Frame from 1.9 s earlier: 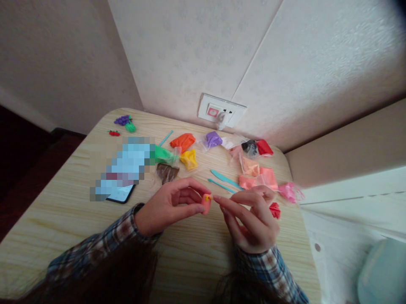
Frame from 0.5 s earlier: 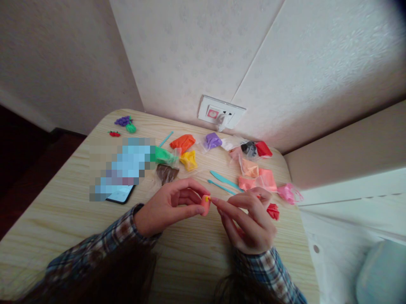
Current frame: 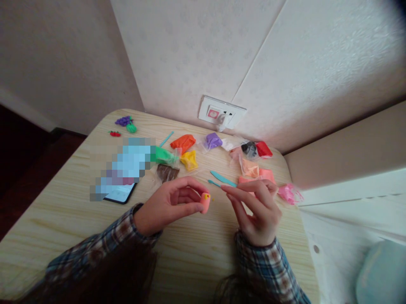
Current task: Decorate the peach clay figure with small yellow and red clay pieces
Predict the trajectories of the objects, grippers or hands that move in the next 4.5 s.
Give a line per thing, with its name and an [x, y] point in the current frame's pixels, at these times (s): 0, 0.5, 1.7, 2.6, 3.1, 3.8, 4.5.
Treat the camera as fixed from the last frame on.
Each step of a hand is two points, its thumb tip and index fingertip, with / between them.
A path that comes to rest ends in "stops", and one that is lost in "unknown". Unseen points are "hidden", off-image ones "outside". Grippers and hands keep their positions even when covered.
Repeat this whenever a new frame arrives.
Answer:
left hand: [207, 209]/[207, 196] [205, 204]/[204, 192] [204, 203]/[202, 190] [205, 213]/[211, 199] [204, 214]/[211, 199] [204, 213]/[211, 201] [204, 214]/[211, 203]
right hand: [229, 193]/[221, 190] [216, 199]/[213, 198] [217, 193]/[213, 196] [216, 195]/[214, 195] [217, 196]/[215, 195] stops

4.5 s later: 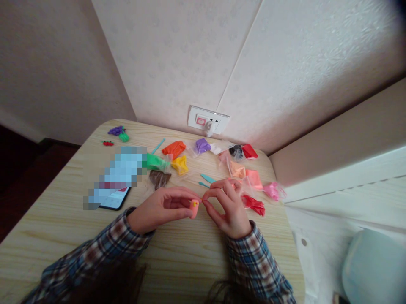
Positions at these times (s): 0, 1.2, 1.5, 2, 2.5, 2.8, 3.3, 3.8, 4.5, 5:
tiny yellow clay piece: [202, 200] [203, 199] [207, 197] [211, 194] [217, 189] [216, 191] [215, 192] [213, 193] [211, 197] [206, 202]
right hand: [206, 199]/[203, 199] [207, 198]/[205, 199] [210, 197]/[208, 197] [213, 195]/[211, 194] [219, 190]/[217, 190] [220, 190]/[217, 195] [218, 192]/[214, 194] [216, 194]/[214, 194] [214, 195]/[211, 197] [209, 202]/[204, 204]

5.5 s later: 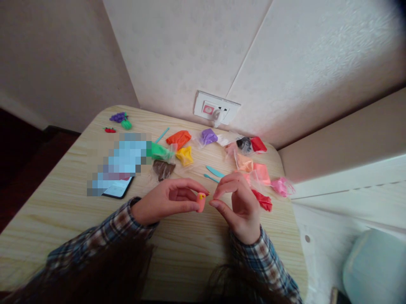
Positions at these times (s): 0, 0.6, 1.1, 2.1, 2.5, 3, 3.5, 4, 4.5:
tiny yellow clay piece: [211, 202] [203, 203] [204, 201] hidden hidden hidden hidden hidden hidden
right hand: [210, 199]/[213, 199] [204, 203]/[201, 201] [203, 204]/[200, 202] [205, 200]/[201, 197] [208, 201]/[204, 195] [205, 201]/[202, 195] [208, 201]/[202, 196] [210, 201]/[201, 195] [205, 201]/[201, 194]

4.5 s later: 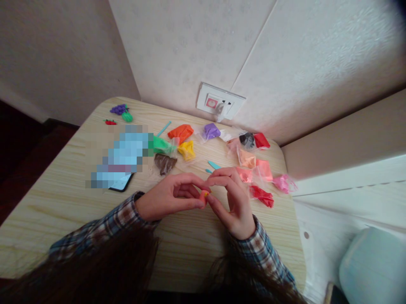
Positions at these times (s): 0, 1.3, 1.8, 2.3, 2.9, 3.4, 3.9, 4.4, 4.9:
peach clay figure: [204, 198] [208, 188] [202, 186] [206, 186] stops
left hand: [204, 207]/[208, 192] [199, 190]/[202, 176] [198, 183]/[183, 178] [197, 185]/[191, 187] [198, 185]/[191, 190] [203, 200]/[186, 199] [201, 192]/[191, 197] [179, 163]/[198, 151] [188, 168]/[195, 166]
right hand: [208, 195]/[203, 188] [209, 195]/[210, 179] [203, 192]/[202, 180] [208, 191]/[206, 180] [207, 191]/[206, 178] [197, 200]/[196, 195] [203, 198]/[202, 200] [223, 182]/[222, 182] [218, 183]/[215, 183]

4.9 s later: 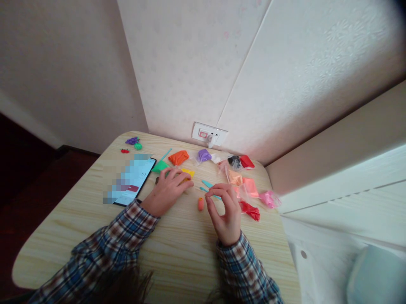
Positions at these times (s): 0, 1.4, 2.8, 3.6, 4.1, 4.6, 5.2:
bag of yellow clay: [188, 176] [193, 198] [188, 187] [195, 173] stops
flat packet of salmon-pink clay: [250, 187] [250, 187] [250, 187] [250, 187] [250, 186] [256, 183] [194, 196]
left hand: [185, 187]/[192, 185] [196, 203]/[203, 182] [192, 193]/[193, 173] [187, 193]/[196, 191] [185, 192]/[194, 191] [185, 191]/[193, 191] [193, 199]/[194, 192]
right hand: [208, 198]/[206, 198] [205, 199]/[196, 194] [204, 196]/[201, 198] [262, 185]/[255, 187] [248, 189]/[254, 182] [254, 184]/[256, 180] [204, 202]/[202, 193]

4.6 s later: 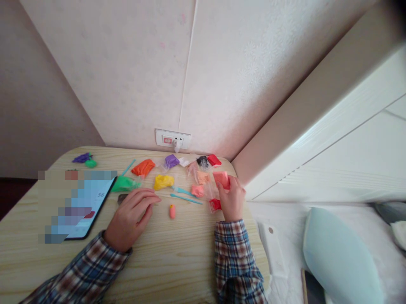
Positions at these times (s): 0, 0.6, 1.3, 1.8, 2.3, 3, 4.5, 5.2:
flat packet of salmon-pink clay: [222, 180] [159, 208] [159, 207] [162, 214] [160, 225] [165, 222] [159, 217] [163, 209]
left hand: [152, 204]/[161, 201] [158, 211]/[159, 204] [159, 211]/[153, 205] [163, 221]/[160, 217] [161, 224]/[152, 235] [160, 236]/[153, 236] [162, 228]/[161, 212] [155, 211]/[157, 201]
right hand: [221, 181]/[222, 177] [172, 211]/[167, 203] [166, 211]/[168, 204] [162, 218]/[167, 225] [162, 224]/[174, 239] [183, 207]/[184, 225] [174, 218]/[178, 231] [178, 213]/[174, 224]

